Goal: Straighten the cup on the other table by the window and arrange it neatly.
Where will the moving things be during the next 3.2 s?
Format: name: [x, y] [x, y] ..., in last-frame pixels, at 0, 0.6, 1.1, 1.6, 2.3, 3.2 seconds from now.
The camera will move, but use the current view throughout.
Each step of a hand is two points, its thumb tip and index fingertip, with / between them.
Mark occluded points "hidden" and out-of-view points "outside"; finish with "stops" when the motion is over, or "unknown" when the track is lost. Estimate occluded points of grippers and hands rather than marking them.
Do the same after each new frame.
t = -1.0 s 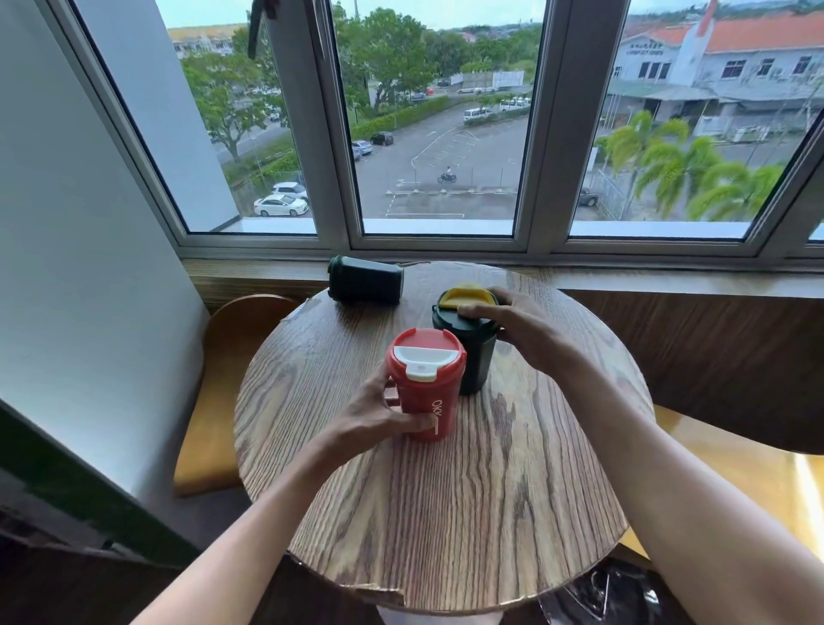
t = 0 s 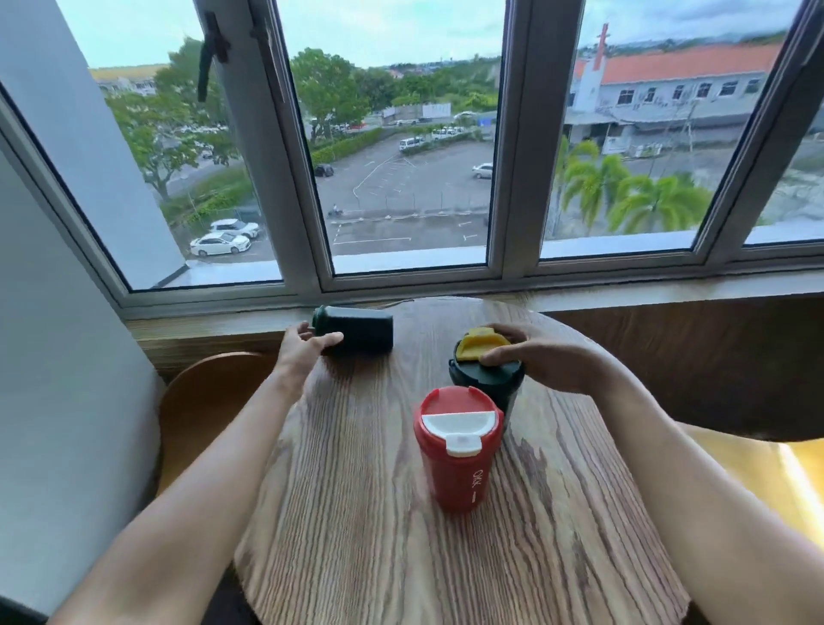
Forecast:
dark green travel cup with yellow lid flap: [354, 331] [354, 322] [394, 333] [396, 369] [407, 395] [407, 396]
left hand: [343, 339]/[313, 326] [353, 330]/[333, 291] [400, 307]/[409, 283] [399, 341]/[410, 319] [409, 363]/[423, 341] [369, 348]/[368, 340]
right hand: [482, 364]/[468, 345] [482, 364]/[464, 344] [480, 362]/[464, 343] [480, 362]/[466, 346] [480, 362]/[463, 347] [535, 355]/[522, 358]

